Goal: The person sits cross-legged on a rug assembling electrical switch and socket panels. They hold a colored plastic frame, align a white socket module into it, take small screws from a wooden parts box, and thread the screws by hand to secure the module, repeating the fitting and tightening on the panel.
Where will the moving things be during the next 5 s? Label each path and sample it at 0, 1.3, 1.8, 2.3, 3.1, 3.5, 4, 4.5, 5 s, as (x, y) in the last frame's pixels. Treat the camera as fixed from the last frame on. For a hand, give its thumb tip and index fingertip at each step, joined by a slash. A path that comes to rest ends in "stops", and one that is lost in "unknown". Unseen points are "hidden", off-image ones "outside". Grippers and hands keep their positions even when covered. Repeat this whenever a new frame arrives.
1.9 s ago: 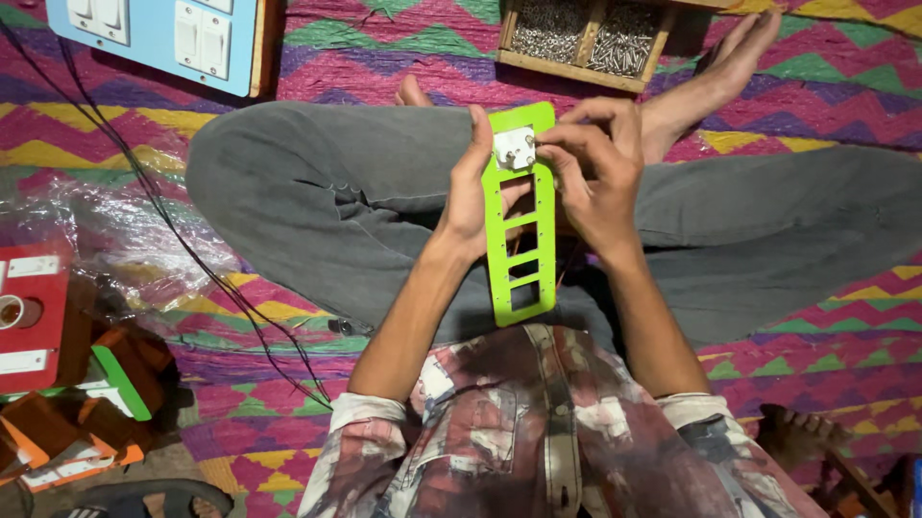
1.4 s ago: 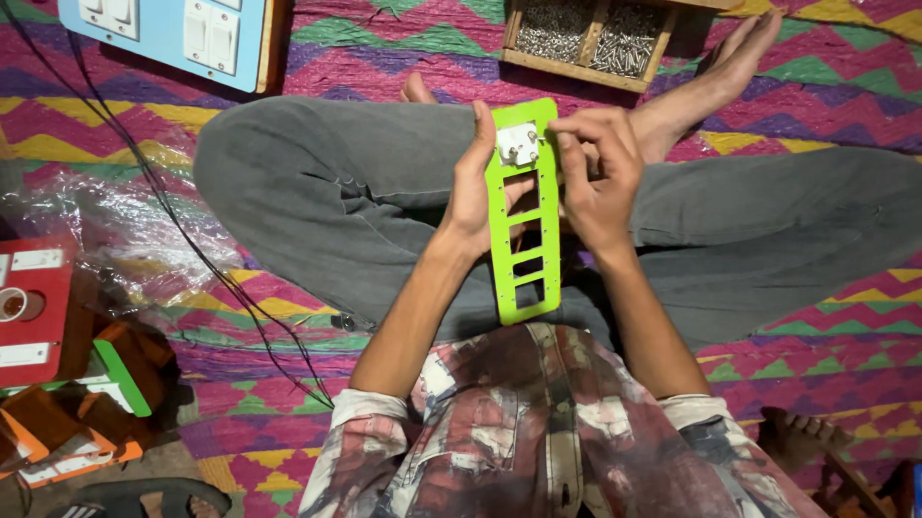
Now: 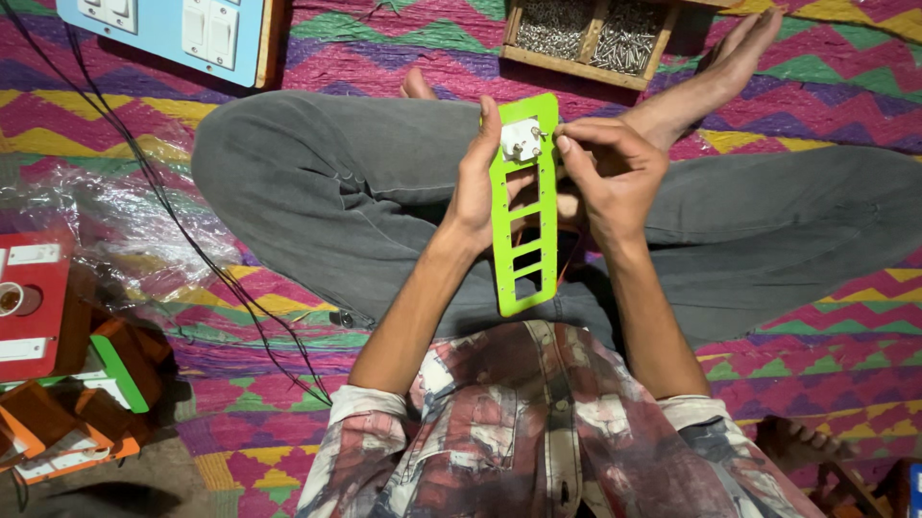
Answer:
green plastic panel with white socket: (524, 206) (521, 207) (523, 205) (522, 207) (522, 198) (516, 190) (517, 190) (534, 181) (537, 176)
left hand: (479, 104)/(557, 117) (468, 101)/(545, 109) (469, 100)/(548, 112) (471, 99)/(551, 112) (482, 110)/(526, 103) (454, 102)/(521, 104) (455, 103)/(521, 105) (498, 87)/(541, 88) (502, 64)/(546, 71)
right hand: (564, 140)/(569, 127) (542, 139)/(550, 126) (543, 139)/(549, 125) (546, 140)/(554, 128) (551, 127)/(553, 129) (596, 89)/(595, 88) (574, 23)/(572, 22) (569, 62)/(570, 50) (584, 49)/(585, 34)

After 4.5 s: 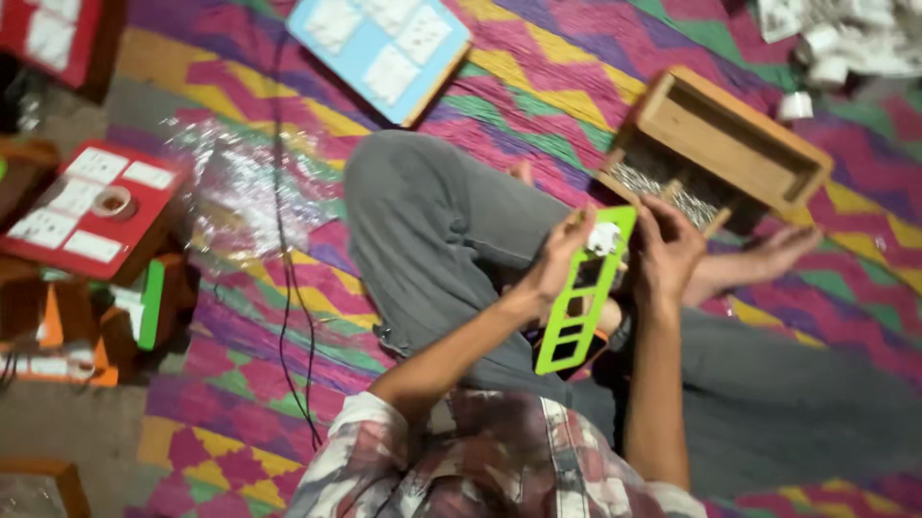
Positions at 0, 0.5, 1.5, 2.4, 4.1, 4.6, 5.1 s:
green plastic panel with white socket: (586, 291) (592, 288) (596, 275) (500, 235) hidden hidden (570, 243)
left hand: (587, 207)/(618, 221) (600, 194)/(628, 211) (615, 176)/(641, 204) (441, 140)/(514, 168) unknown
right hand: (641, 210)/(644, 201) (655, 204)/(659, 194) (681, 199)/(682, 184) unknown

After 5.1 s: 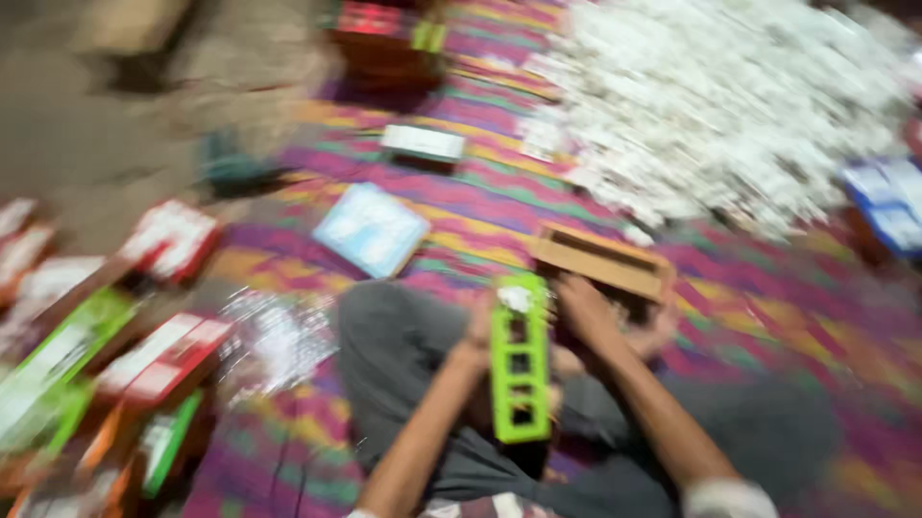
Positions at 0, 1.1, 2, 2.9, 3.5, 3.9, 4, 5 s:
green plastic panel with white socket: (520, 358) (527, 361) (535, 361) stops
left hand: (491, 278)/(533, 300) (493, 286)/(531, 294) (513, 304)/(550, 315) (528, 306)/(560, 317) (516, 300)/(554, 313) (510, 300)/(550, 314) (509, 299)/(549, 312) (503, 298)/(543, 313)
right hand: (560, 297)/(552, 289) (571, 304)/(575, 299) (555, 331)/(559, 321) (563, 335)/(567, 327) (547, 343)/(561, 323) (545, 340)/(559, 327) (544, 341)/(556, 321) (543, 335)/(549, 327)

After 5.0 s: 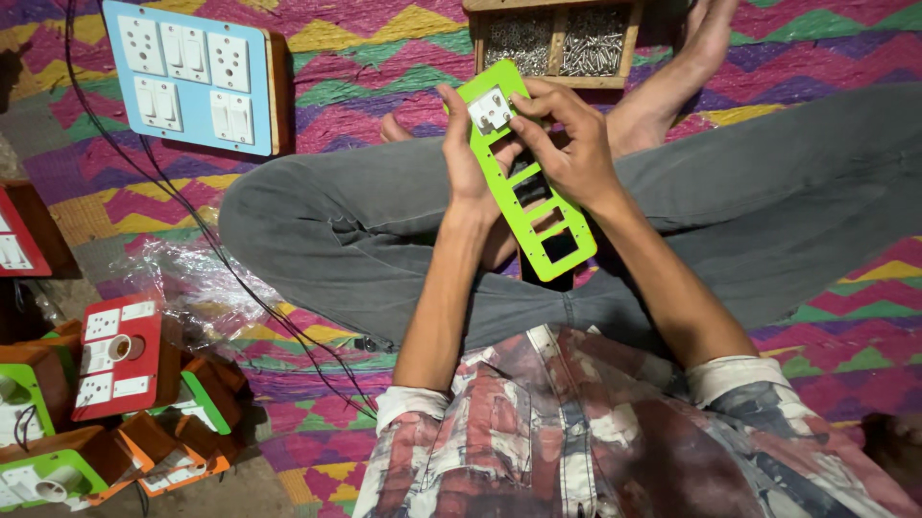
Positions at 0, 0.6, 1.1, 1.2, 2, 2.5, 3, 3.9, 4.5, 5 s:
green plastic panel with white socket: (523, 171) (524, 170) (524, 169) (524, 170) (529, 172) (532, 174) (532, 173) (528, 178) (533, 169) (543, 174)
left hand: (439, 92)/(505, 80) (441, 87)/(509, 76) (447, 84)/(512, 70) (457, 83)/(516, 72) (472, 78)/(523, 82) (477, 79)/(528, 78) (473, 79)/(534, 81) (485, 88)/(519, 83) (476, 87)/(522, 82) (505, 85)/(530, 91)
right hand: (516, 123)/(521, 106) (515, 121)/(520, 92) (520, 115)/(529, 89) (522, 111)/(531, 88) (542, 108)/(542, 95) (532, 108)/(546, 81) (558, 82)/(560, 67) (558, 99)/(533, 90) (546, 91)/(532, 70) (553, 105)/(533, 93)

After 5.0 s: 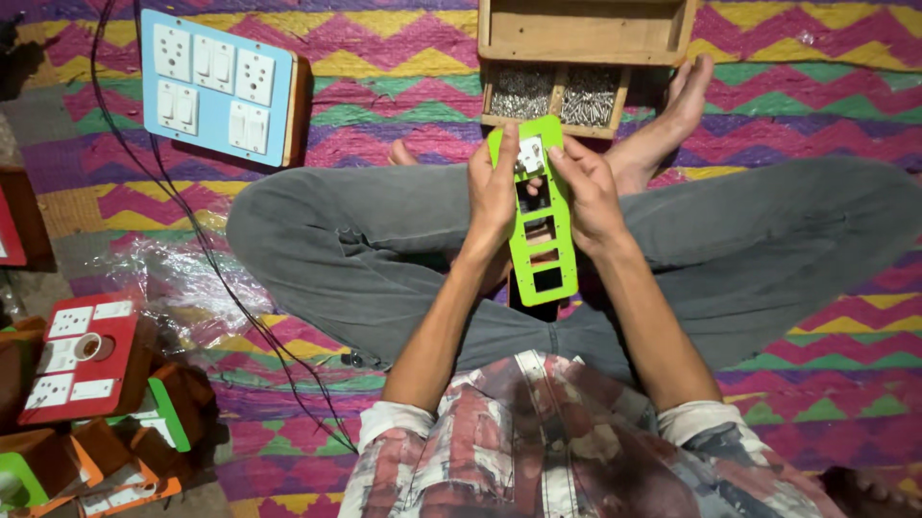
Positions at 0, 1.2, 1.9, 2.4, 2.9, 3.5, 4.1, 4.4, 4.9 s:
green plastic panel with white socket: (537, 211) (538, 223) (535, 194) (581, 186) (570, 189) stops
left hand: (508, 129)/(530, 136) (510, 123)/(539, 137) (479, 126)/(517, 126) (441, 155)/(524, 116) (469, 143)/(522, 121) (498, 151)/(517, 121) (498, 143)/(517, 115) stops
right hand: (551, 150)/(533, 138) (553, 158)/(550, 148) (538, 180)/(539, 154) (544, 216)/(541, 176) (513, 212)/(536, 160) (508, 199)/(524, 149) (609, 102)/(614, 91) (607, 108)/(605, 102) (599, 101)/(604, 97)

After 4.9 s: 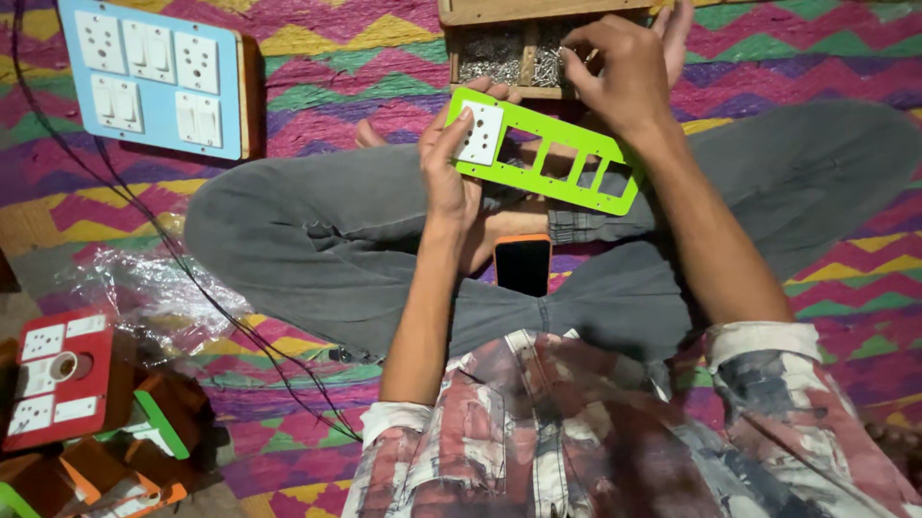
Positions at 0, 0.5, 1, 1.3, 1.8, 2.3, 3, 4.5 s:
green plastic panel with white socket: (546, 152) (547, 151) (550, 153) (550, 150) (551, 144) (543, 141) (537, 156) (509, 154)
small metal screw: (562, 48) (519, 104) (496, 106) (495, 106) (493, 105) hidden hidden hidden
left hand: (466, 112)/(485, 81) (473, 110)/(488, 78) (477, 110)/(491, 77) (479, 109)/(493, 76) (479, 111)/(493, 75) (472, 104)/(487, 73) (466, 105)/(502, 98) (504, 134)/(489, 74)
right hand: (571, 57)/(577, 52) (536, 110)/(532, 95) (509, 114)/(508, 94) (506, 117)/(506, 95) (500, 113)/(503, 95) (498, 172)/(489, 110) (548, 134)/(501, 125) (524, 108)/(503, 138)

